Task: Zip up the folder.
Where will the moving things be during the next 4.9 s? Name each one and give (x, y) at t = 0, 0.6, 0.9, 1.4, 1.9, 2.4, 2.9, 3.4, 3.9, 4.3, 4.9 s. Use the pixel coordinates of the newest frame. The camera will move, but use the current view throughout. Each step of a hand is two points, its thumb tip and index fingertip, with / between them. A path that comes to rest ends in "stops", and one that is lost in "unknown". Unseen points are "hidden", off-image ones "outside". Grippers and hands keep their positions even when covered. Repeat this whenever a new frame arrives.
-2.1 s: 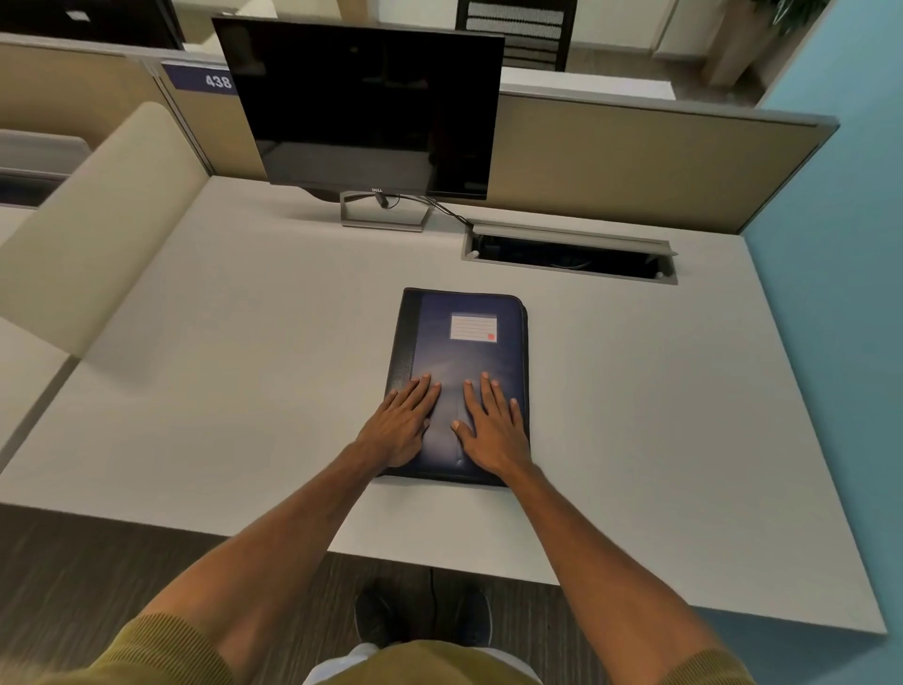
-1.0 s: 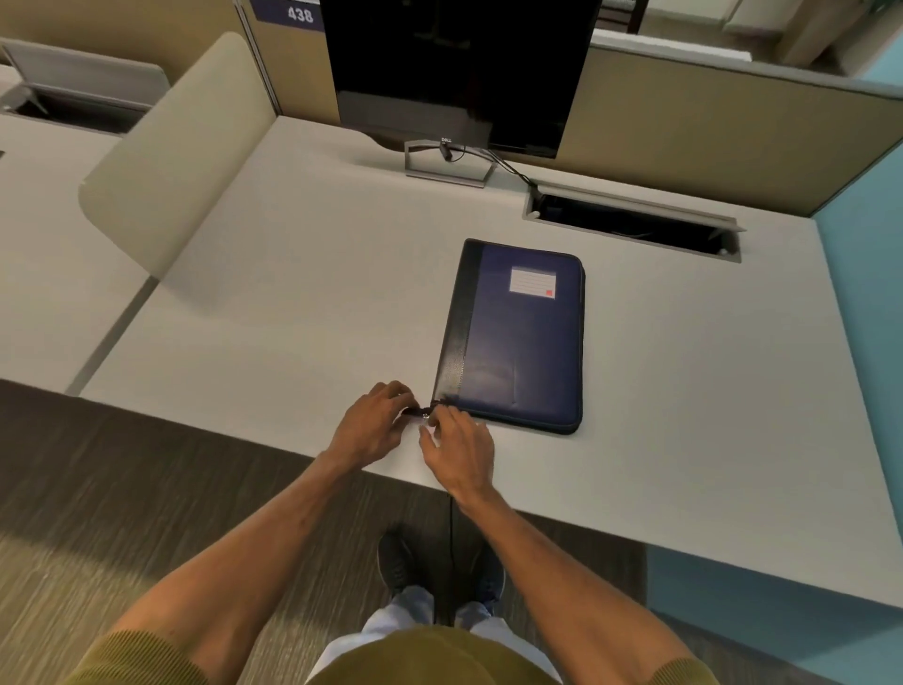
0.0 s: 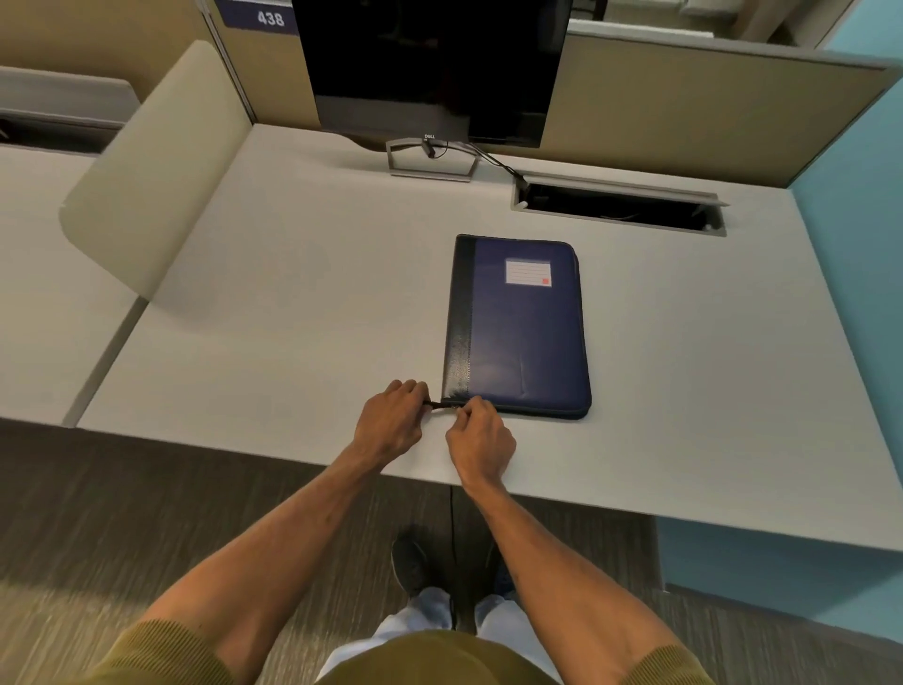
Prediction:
navy blue zippered folder: (516, 323) (515, 324) (519, 324) (522, 322) (520, 327) (523, 328) (529, 330) (522, 327) (531, 325) (537, 320) (535, 317)
left hand: (427, 404)/(422, 399) (418, 398)/(413, 395) (444, 407)/(427, 398) (444, 400)/(432, 398) (434, 397)/(421, 402) (508, 423)/(528, 378) (519, 413)/(531, 376) (505, 415)/(522, 378) (586, 417)/(559, 384) (589, 412)/(556, 374) (579, 402)/(549, 368)
right hand: (464, 408)/(468, 409) (514, 412)/(516, 418) (514, 411)/(514, 419) (506, 416)/(506, 419) (549, 428)/(549, 437) (548, 424)/(550, 433) (588, 429)/(586, 433) (600, 410)/(598, 414) (590, 403)/(591, 398) (595, 398)/(594, 396) (605, 349)/(609, 355)

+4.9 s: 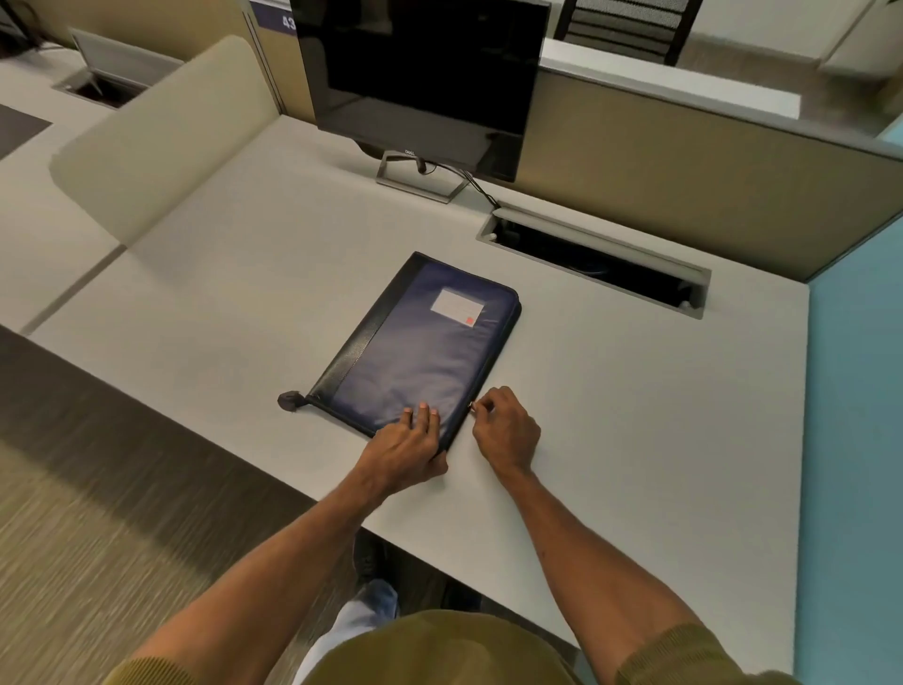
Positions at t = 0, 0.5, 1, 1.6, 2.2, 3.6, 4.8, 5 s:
navy blue zippered folder: (420, 349) (423, 341) (425, 327) (419, 337) (418, 344) (400, 338) stops
left hand: (437, 447)/(427, 404) (448, 434)/(436, 396) (470, 419)/(447, 395) (480, 369)/(453, 331) (478, 378)/(453, 336) (475, 346)/(465, 312) (483, 336)/(506, 306) (507, 323)/(519, 302)
right hand: (482, 401)/(488, 408) (500, 368)/(502, 373) (502, 353)/(504, 359) (500, 350)/(502, 356) (517, 312)/(521, 318) (495, 344)/(499, 345) stops

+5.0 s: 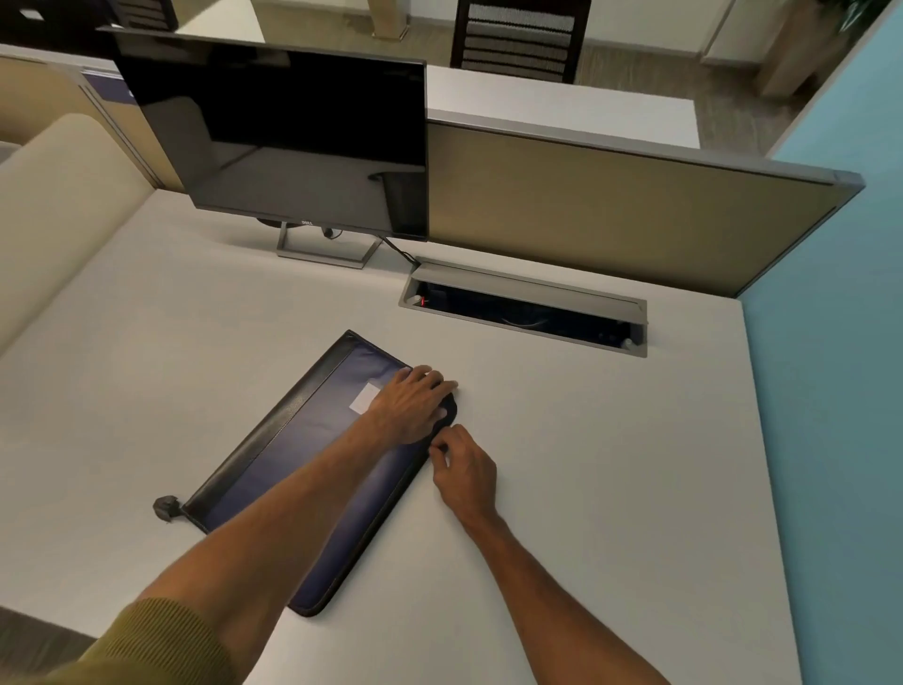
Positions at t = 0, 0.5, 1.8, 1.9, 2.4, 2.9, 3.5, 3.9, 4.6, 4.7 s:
navy blue zippered folder: (325, 463) (342, 449) (325, 456) (324, 460) (320, 463) (320, 459) (320, 452) (319, 451) (327, 454) (326, 454)
left hand: (445, 409)/(455, 380) (457, 382)/(439, 363) (410, 479)/(394, 440) (405, 474)/(394, 448) (386, 501)/(385, 470) (392, 477)/(396, 453) (398, 484)/(388, 463) (446, 433)/(440, 373) (375, 361)/(342, 327) (368, 367)/(331, 335)
right hand: (437, 444)/(439, 443) (439, 418)/(441, 416) (420, 458)/(425, 460) (419, 460)/(425, 463) (410, 465)/(416, 469) (434, 422)/(442, 421) (461, 400)/(461, 400) (459, 397)/(461, 397) (435, 370)/(436, 374) (433, 367)/(436, 371)

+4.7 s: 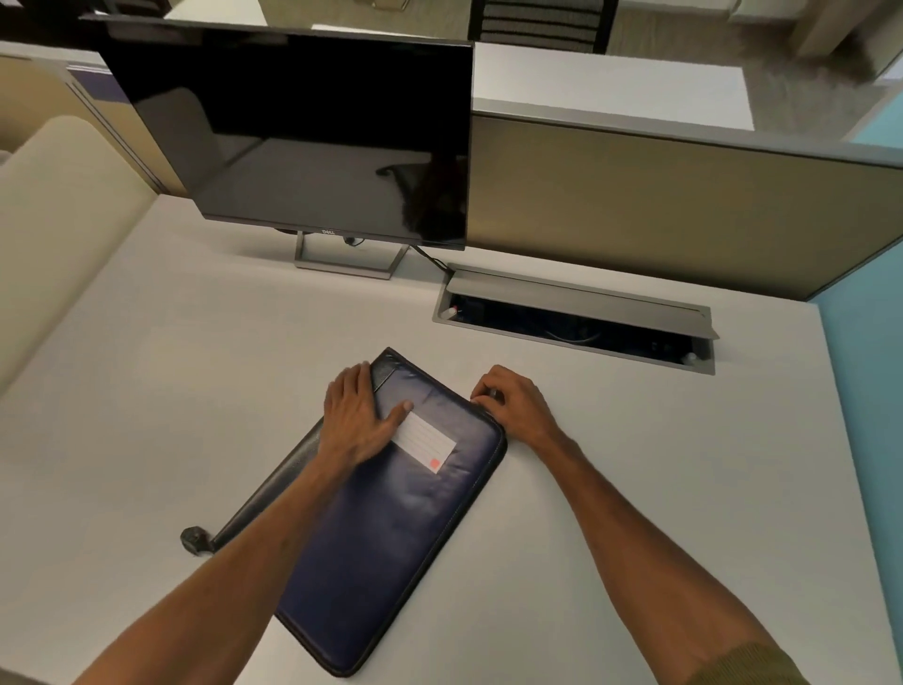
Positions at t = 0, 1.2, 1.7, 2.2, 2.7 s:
navy blue zippered folder: (367, 500) (364, 507) (361, 510) (360, 521) (409, 517)
left hand: (406, 399)/(363, 361) (401, 411)/(366, 371) (360, 436)/(332, 400) (339, 487)/(313, 443) (371, 518)/(340, 468)
right hand: (479, 396)/(482, 400) (402, 348)/(398, 345) (425, 452)/(440, 426) (444, 521)/(500, 493) (471, 534)/(502, 485)

